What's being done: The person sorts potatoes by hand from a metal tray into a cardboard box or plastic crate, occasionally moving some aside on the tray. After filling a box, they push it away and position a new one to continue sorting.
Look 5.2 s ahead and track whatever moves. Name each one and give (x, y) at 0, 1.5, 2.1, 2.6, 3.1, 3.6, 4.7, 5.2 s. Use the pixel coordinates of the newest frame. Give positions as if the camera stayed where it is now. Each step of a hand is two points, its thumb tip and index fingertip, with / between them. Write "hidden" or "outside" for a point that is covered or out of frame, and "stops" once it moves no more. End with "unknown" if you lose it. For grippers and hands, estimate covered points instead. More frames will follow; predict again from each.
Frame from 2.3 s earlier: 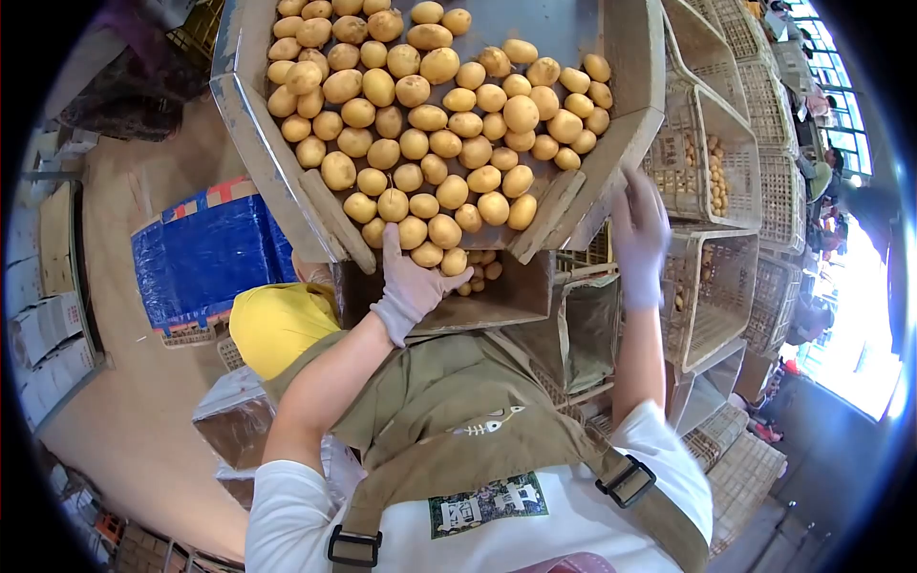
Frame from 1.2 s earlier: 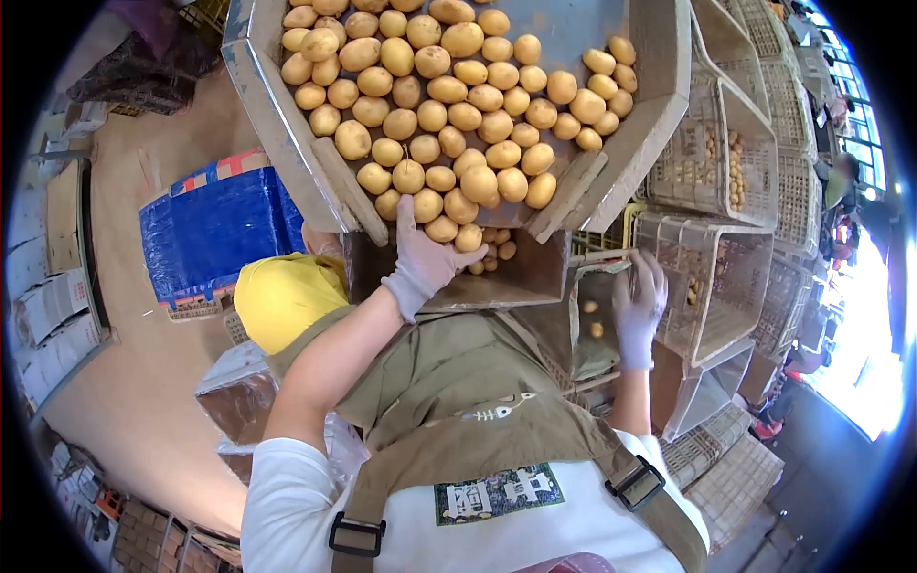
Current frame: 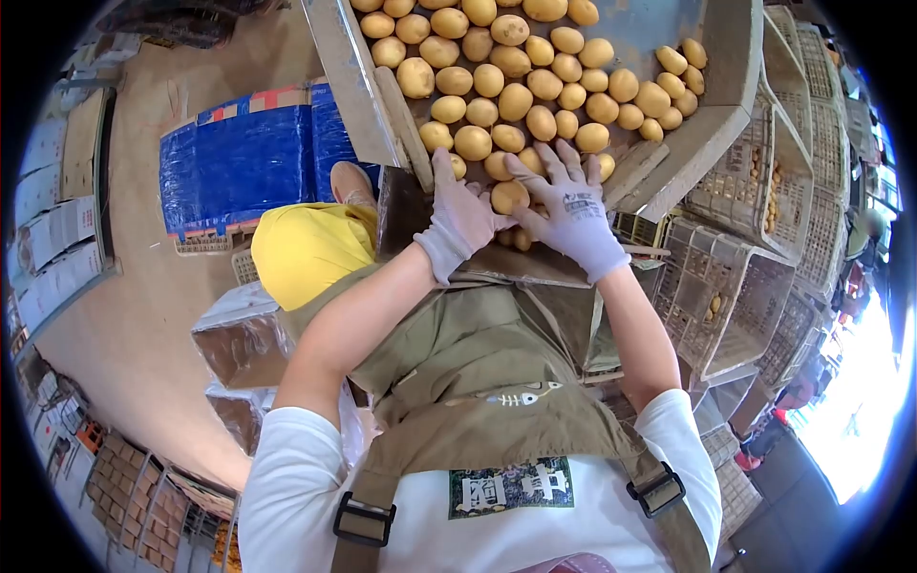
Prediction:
oval tan potato: hidden (564, 167) (596, 193) (707, 257) hidden hidden hidden hidden
left hand: (439, 145)/(491, 156) (444, 149)/(504, 151) (461, 145)/(516, 146) (463, 144)/(518, 144) (456, 146)/(515, 149) (464, 145)/(512, 145) stops
right hand: (518, 206)/(511, 157) (516, 192)/(512, 159) (579, 207)/(606, 166) (706, 258)/(721, 248) (518, 186)/(511, 162) (650, 169)/(646, 134) (530, 86)/(531, 63) (589, 121)/(584, 92)

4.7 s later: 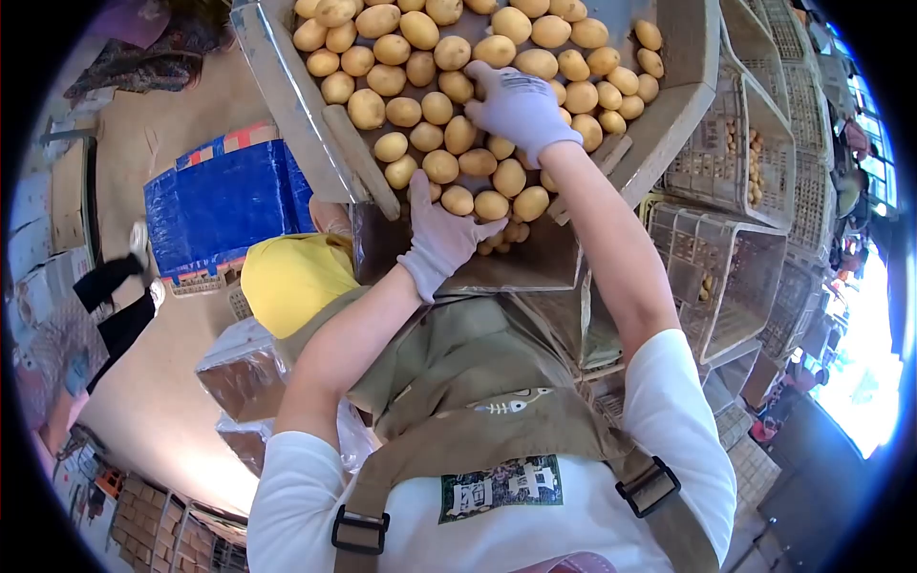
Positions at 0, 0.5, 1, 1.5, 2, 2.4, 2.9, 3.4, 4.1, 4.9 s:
blemished yellow potato: hidden (488, 84) (488, 84) (488, 84) (488, 84) (488, 84) (488, 84) hidden hidden (538, 160)
left hand: (418, 170)/(471, 162) (415, 166)/(468, 161) (425, 168)/(469, 159) (422, 168)/(470, 154) (421, 168)/(474, 160) (426, 169)/(476, 155) (409, 179)/(453, 173) (418, 175)/(454, 170) (405, 175)/(453, 176) (402, 176)/(459, 165)
right hand: (477, 99)/(476, 76) (541, 125)/(532, 97) (582, 124)/(584, 100) (586, 20)/outside (724, 58)/(732, 25) (600, 201)/(593, 163) (511, 188)/(513, 161) (490, 112)/(496, 71) (538, 117)/(536, 98) (537, 187)/(544, 131)

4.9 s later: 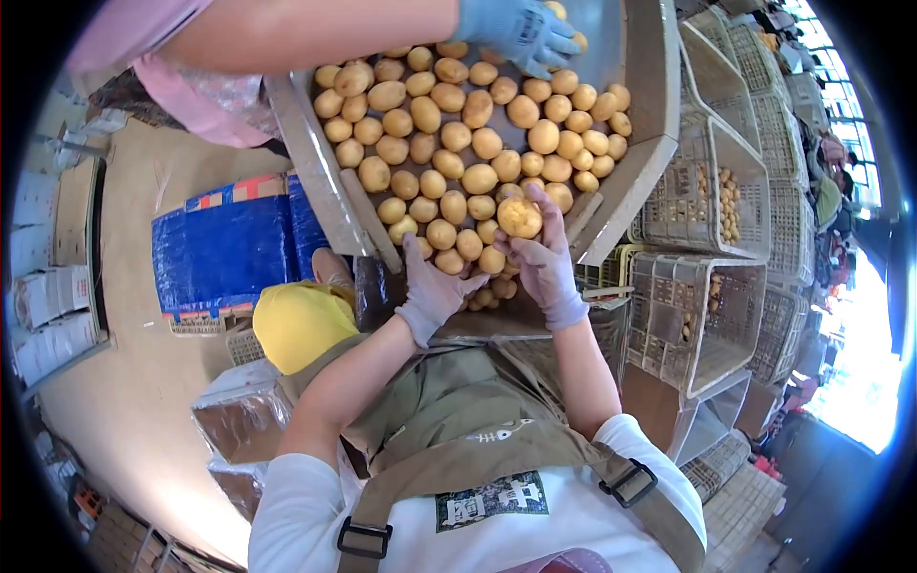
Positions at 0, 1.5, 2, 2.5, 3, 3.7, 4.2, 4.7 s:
round yellow potato: hidden (555, 199) (556, 206) (557, 215) (678, 298) hidden hidden hidden
left hand: (404, 233)/(453, 225) (432, 240)/(444, 235) (398, 227)/(453, 222) (404, 224)/(457, 220) (414, 223)/(456, 221) (401, 229)/(447, 224) stops
right hand: (518, 240)/(524, 193) (506, 264)/(506, 238) (537, 230)/(536, 199) (578, 214)/(560, 180) (688, 309)/(689, 290) (578, 262)/(587, 229) (480, 252)/(475, 209) (479, 260)/(472, 221)

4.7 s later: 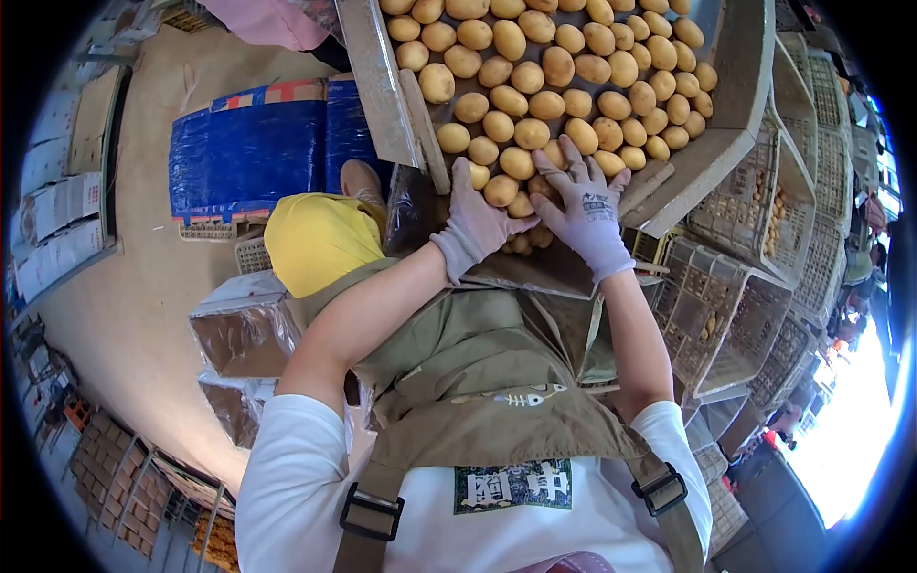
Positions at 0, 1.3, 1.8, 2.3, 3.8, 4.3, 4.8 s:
small spotted potato: hidden (546, 196) (546, 196) (562, 226) hidden hidden hidden
left hand: (458, 151)/(513, 157) (469, 154)/(513, 152) (463, 153)/(507, 153) (468, 152)/(512, 159) (471, 155)/(517, 160) (473, 151)/(518, 160) (478, 149)/(526, 159)
right hand: (536, 200)/(537, 157) (594, 177)/(591, 146) (547, 234)/(543, 237) (570, 203)/(542, 218) (629, 49)/(638, 28) (657, 83)/(657, 45) (751, 190)/(755, 171)

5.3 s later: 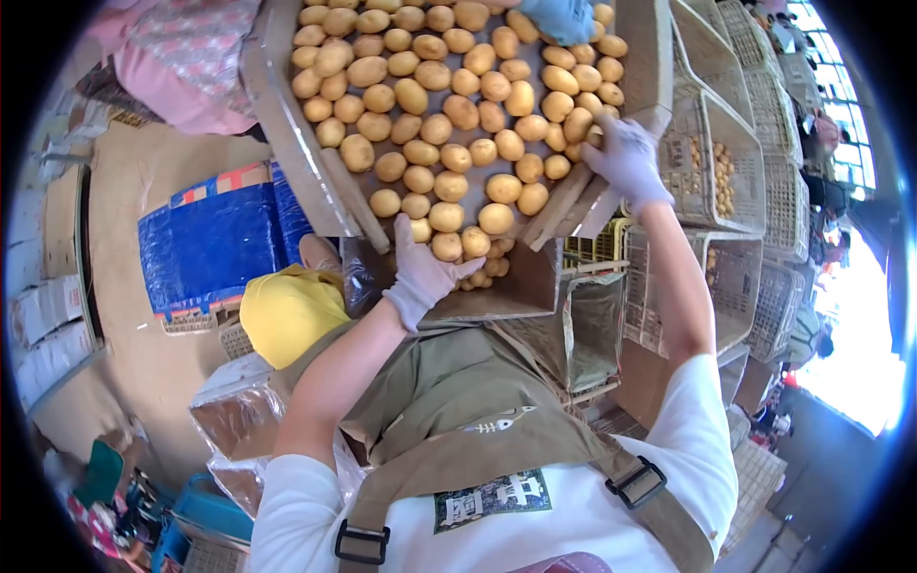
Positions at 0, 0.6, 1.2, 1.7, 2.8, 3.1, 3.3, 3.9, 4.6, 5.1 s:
large yellow potato: hidden hidden hidden hidden (560, 131) (555, 126) (542, 152) (524, 179) (515, 170) (537, 171)
left hand: (405, 209)/(453, 204) (426, 213)/(447, 207) (386, 212)/(445, 204) (404, 212)/(435, 212) (405, 221)/(433, 202) (394, 213)/(430, 198) (389, 208)/(436, 202) stops
right hand: (590, 143)/(601, 130) (507, 200)/(507, 166) (445, 270)/(424, 244) (507, 183)/(512, 158) (560, 144)/(567, 117) (551, 135)/(560, 112) (543, 157)/(540, 123) (505, 198)/(520, 154) (545, 161)/(518, 141) (563, 162)/(514, 153)

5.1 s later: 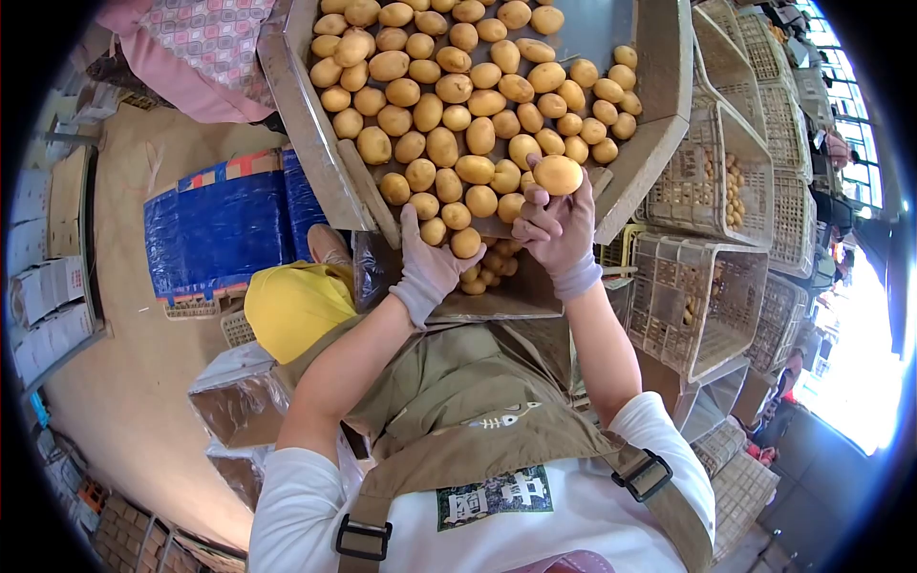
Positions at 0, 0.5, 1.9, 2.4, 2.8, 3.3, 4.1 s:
left hand: (405, 201)/(452, 199) (408, 202)/(453, 197) (447, 217)/(448, 205) (401, 203)/(455, 204) (424, 202)/(459, 204) (403, 196)/(449, 199) (402, 199)/(448, 199)
right hand: (583, 167)/(535, 155) (540, 206)/(556, 150) (504, 212)/(505, 183) (482, 248)/(471, 193) (494, 205)/(496, 165) (483, 233)/(473, 198) (467, 210)/(466, 167)

